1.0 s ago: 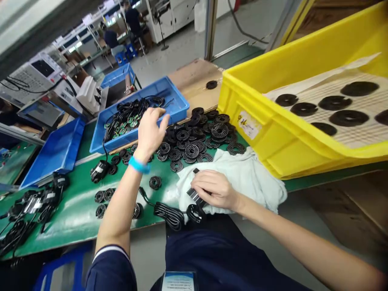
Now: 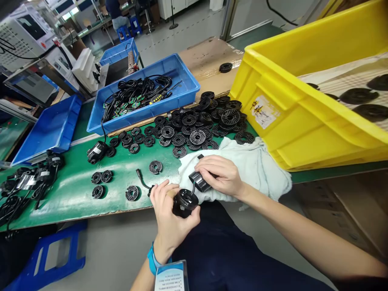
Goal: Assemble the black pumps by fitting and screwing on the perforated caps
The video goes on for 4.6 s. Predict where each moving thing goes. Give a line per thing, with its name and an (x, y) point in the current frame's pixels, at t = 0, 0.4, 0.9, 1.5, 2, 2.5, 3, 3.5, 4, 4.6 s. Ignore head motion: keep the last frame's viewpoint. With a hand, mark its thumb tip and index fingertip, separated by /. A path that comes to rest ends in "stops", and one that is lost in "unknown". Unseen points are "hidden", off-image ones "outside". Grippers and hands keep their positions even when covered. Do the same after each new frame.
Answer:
black pump with coiled cable: (201, 179) (202, 176) (202, 172) (203, 177) (194, 170) (167, 160) (201, 175) (201, 169) (198, 172) (204, 172)
black perforated cap: (187, 199) (181, 188) (154, 173) (125, 162) (121, 169) stops
left hand: (193, 204)/(185, 192) (186, 195)/(177, 184) (161, 181)/(151, 167) (133, 167)/(123, 158) (124, 171)/(115, 168) (143, 178)/(133, 152) (227, 196)/(201, 150) (216, 171)/(194, 159) (212, 176)/(191, 161) (210, 174)/(198, 160)
right hand: (200, 169)/(195, 175) (199, 186)/(188, 168) (203, 178)/(197, 164) (198, 186)/(201, 169) (183, 182)/(190, 158) (169, 189)/(159, 144) (233, 187)/(186, 161) (226, 182)/(223, 181) (232, 162)/(222, 166) (235, 161)/(222, 160)

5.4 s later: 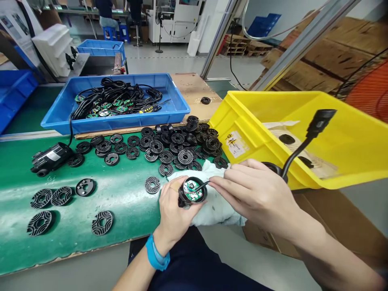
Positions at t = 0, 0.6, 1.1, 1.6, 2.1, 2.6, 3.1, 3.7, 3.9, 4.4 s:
black pump with coiled cable: (193, 192) (194, 194) (191, 193) (192, 192) (197, 198) (196, 198) (195, 198) (198, 201) stops
black perforated cap: (153, 185) (153, 185) (153, 185) (153, 182) (199, 193) (198, 194) (195, 195) (199, 197) stops
left hand: (203, 196)/(188, 178) (201, 199)/(187, 180) (179, 202)/(165, 175) (161, 190)/(152, 170) (202, 198)/(199, 177) (201, 198)/(197, 181) (197, 199)/(196, 179) (206, 202)/(197, 182) (203, 204)/(198, 185) (202, 200)/(201, 185)
right hand: (214, 179)/(215, 186) (213, 181)/(210, 184) (212, 182)/(211, 185) (213, 180)/(216, 189) (216, 179)/(218, 191) (217, 179)/(219, 194) (216, 180)/(216, 192) (215, 184)/(215, 194) (220, 191)/(221, 204) (219, 205)/(205, 195)

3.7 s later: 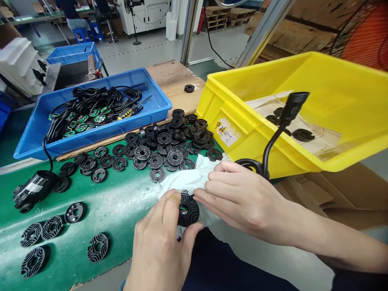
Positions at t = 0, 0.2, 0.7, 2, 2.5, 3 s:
black pump with coiled cable: (186, 216) (185, 217) (186, 215) (187, 200) (185, 200) (182, 199)
black perforated cap: (186, 210) (185, 211) (186, 209) (189, 194) (188, 198) (182, 199)
left hand: (194, 215)/(183, 194) (193, 216)/(184, 196) (192, 211)/(186, 197) (198, 208)/(179, 183) (195, 212)/(173, 194) (175, 202)/(166, 192)
right hand: (201, 194)/(204, 202) (205, 204)/(211, 214) (206, 221)/(192, 207) (198, 189)/(188, 181) (209, 203)/(193, 197) (198, 215)/(183, 205)

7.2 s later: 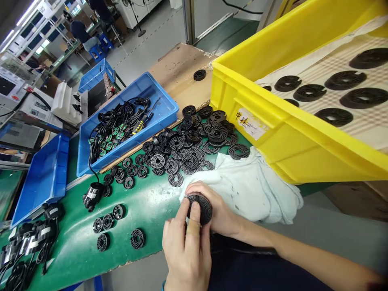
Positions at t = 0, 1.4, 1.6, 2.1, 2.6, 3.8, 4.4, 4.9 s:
black pump with coiled cable: (198, 213) (198, 210) (199, 210) (201, 211) (185, 216) (170, 230) (169, 237) (117, 215)
black perforated cap: (199, 209) (198, 204) (199, 205) (201, 206) (185, 211) (169, 224) (167, 229) (117, 208)
left hand: (199, 220)/(196, 205) (203, 214)/(202, 203) (202, 214)/(202, 203) (205, 217)/(206, 206) (187, 220)/(186, 208) (173, 236)/(171, 226) (174, 243)/(172, 238) (188, 198)/(185, 190)
right hand: (190, 203)/(188, 196) (191, 209)/(188, 195) (192, 208)/(189, 195) (194, 210)/(190, 196) (179, 208)/(176, 200) (165, 221)/(163, 212) (166, 223)/(159, 215) (146, 219)/(143, 213)

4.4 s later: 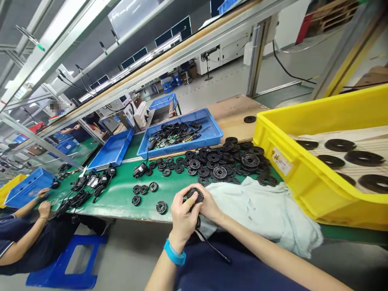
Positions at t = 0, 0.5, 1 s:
black pump with coiled cable: (193, 200) (174, 167) (156, 136)
black perforated cap: (194, 196) (175, 164) (157, 135)
left hand: (197, 201)/(199, 193) (213, 194)/(212, 187) (156, 137)/(154, 127)
right hand: (192, 197)/(189, 190) (180, 188)/(179, 184) (157, 137)/(155, 132)

